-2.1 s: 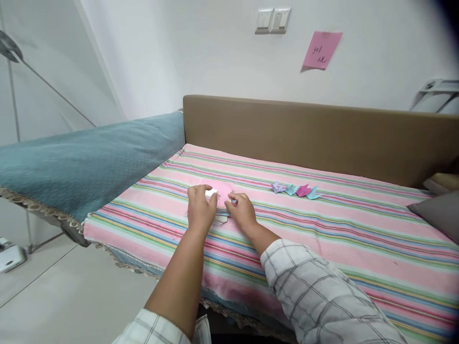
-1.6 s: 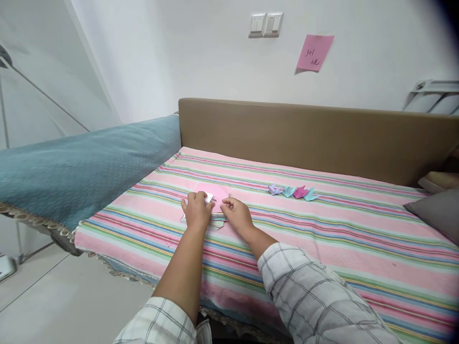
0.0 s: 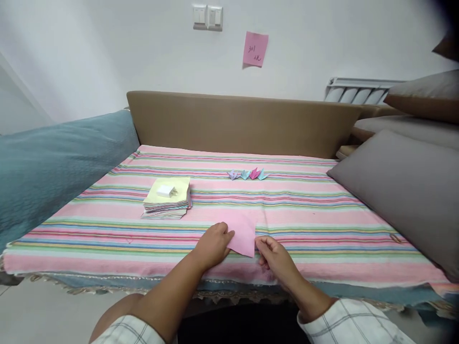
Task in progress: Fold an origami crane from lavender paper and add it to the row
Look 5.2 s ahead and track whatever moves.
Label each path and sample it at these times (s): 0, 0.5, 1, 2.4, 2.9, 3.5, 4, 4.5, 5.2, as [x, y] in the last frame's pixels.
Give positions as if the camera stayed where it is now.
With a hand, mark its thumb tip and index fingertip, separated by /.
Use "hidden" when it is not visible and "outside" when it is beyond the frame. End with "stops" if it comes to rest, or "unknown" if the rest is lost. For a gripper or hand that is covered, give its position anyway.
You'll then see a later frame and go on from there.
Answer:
pink square paper sheet: [240, 232] [242, 236] [238, 235] [232, 225] [232, 224] [231, 223] stops
left hand: [232, 247]/[236, 236] [229, 242]/[235, 236] [222, 237]/[229, 232] [211, 236]/[206, 234] [210, 232]/[206, 235] [209, 229]/[204, 234] [209, 228]/[209, 220] [237, 250]/[241, 231] unknown
right hand: [257, 241]/[255, 244] [296, 250]/[290, 248] [257, 242]/[246, 230] [257, 235]/[255, 233] [255, 230]/[256, 233] [254, 225]/[258, 233] stops

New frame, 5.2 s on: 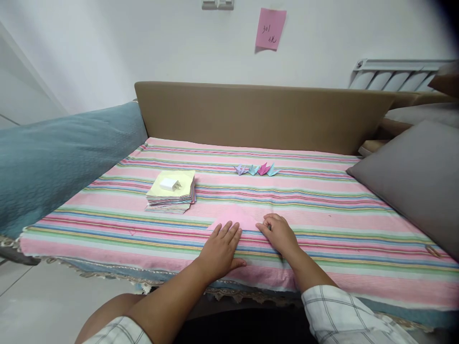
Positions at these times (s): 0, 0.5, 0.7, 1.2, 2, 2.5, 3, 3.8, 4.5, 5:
right hand: [258, 224]/[265, 231] [255, 220]/[258, 226] [251, 218]/[254, 225] [250, 219]/[256, 228] [249, 219]/[256, 228] [244, 234]/[241, 226] [247, 241]/[246, 232] [256, 240]/[254, 231] [240, 243]/[236, 229] [238, 245]/[234, 230]

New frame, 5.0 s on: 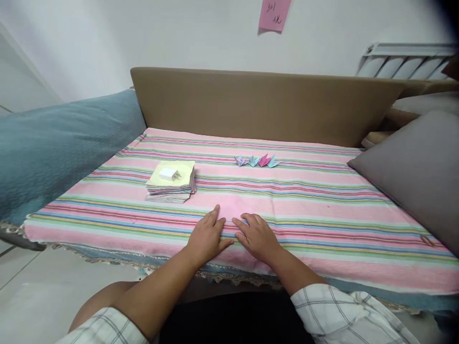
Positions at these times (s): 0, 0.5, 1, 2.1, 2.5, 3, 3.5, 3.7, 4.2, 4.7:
left hand: [231, 241]/[225, 220] [208, 235]/[202, 223] [236, 247]/[236, 228] [247, 250]/[240, 221] [245, 248]/[238, 222] [226, 239]/[218, 225] [216, 226]/[211, 226] [214, 219]/[211, 212] [215, 221]/[214, 212] [210, 218]/[213, 218]
right hand: [237, 233]/[233, 219] [238, 233]/[233, 220] [238, 234]/[234, 220] [260, 225]/[258, 220] [243, 234]/[240, 222] [244, 234]/[243, 221] [261, 223]/[261, 220] [260, 220]/[261, 212] [257, 221]/[257, 213] [261, 221]/[258, 220]

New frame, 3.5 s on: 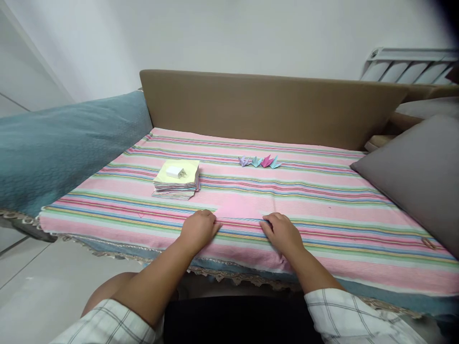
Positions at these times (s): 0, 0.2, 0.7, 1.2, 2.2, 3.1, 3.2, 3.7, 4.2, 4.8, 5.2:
pink square paper sheet: [237, 207] [237, 207] [237, 209] [239, 208] [236, 215] [240, 213] [241, 213] [238, 219] [238, 219] [236, 217] [237, 211]
left hand: [219, 223]/[214, 223] [217, 215]/[214, 209] [218, 218]/[217, 209] [214, 214]/[216, 215] [223, 218]/[220, 212] [229, 227]/[237, 225] [229, 227]/[237, 226] [221, 228]/[230, 228] [217, 224]/[224, 223] [214, 223]/[215, 221] [216, 217]/[207, 222]
right hand: [262, 221]/[262, 219] [261, 218]/[262, 210] [259, 219]/[259, 211] [262, 219]/[260, 218] [258, 222]/[254, 221] [259, 226]/[257, 230] [258, 225]/[257, 225] [252, 230]/[244, 222] [258, 231]/[252, 219] [260, 227]/[257, 224] [259, 221]/[261, 226]

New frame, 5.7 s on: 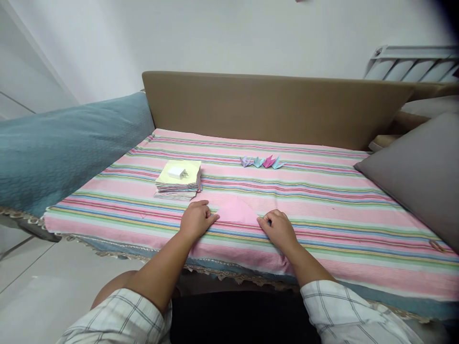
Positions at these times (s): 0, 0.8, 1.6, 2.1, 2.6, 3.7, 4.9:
pink square paper sheet: [237, 210] [237, 211] [240, 210] [243, 210] [244, 210] [244, 210] [249, 213]
left hand: [217, 216]/[209, 221] [218, 215]/[209, 221] [229, 220]/[235, 217] [250, 244]/[245, 213] stops
right hand: [260, 218]/[265, 226] [260, 220]/[265, 226] [260, 220]/[264, 226] [260, 219]/[264, 225] [256, 216]/[261, 222] [256, 218]/[259, 218] [271, 227]/[271, 231]

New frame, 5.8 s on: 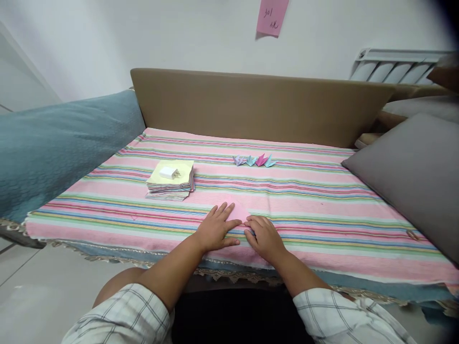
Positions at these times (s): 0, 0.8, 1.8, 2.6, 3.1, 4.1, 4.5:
pink square paper sheet: [239, 210] [229, 211] stops
left hand: [239, 244]/[241, 221] [206, 234]/[207, 220] [240, 256]/[246, 229] [221, 238]/[221, 228] [208, 230]/[203, 229] [213, 221]/[212, 211] [213, 221]/[211, 208]
right hand: [247, 230]/[243, 225] [247, 230]/[245, 226] [246, 229]/[244, 226] [246, 229]/[242, 223] [248, 228]/[244, 225] [252, 223]/[251, 216] [251, 223]/[251, 217]

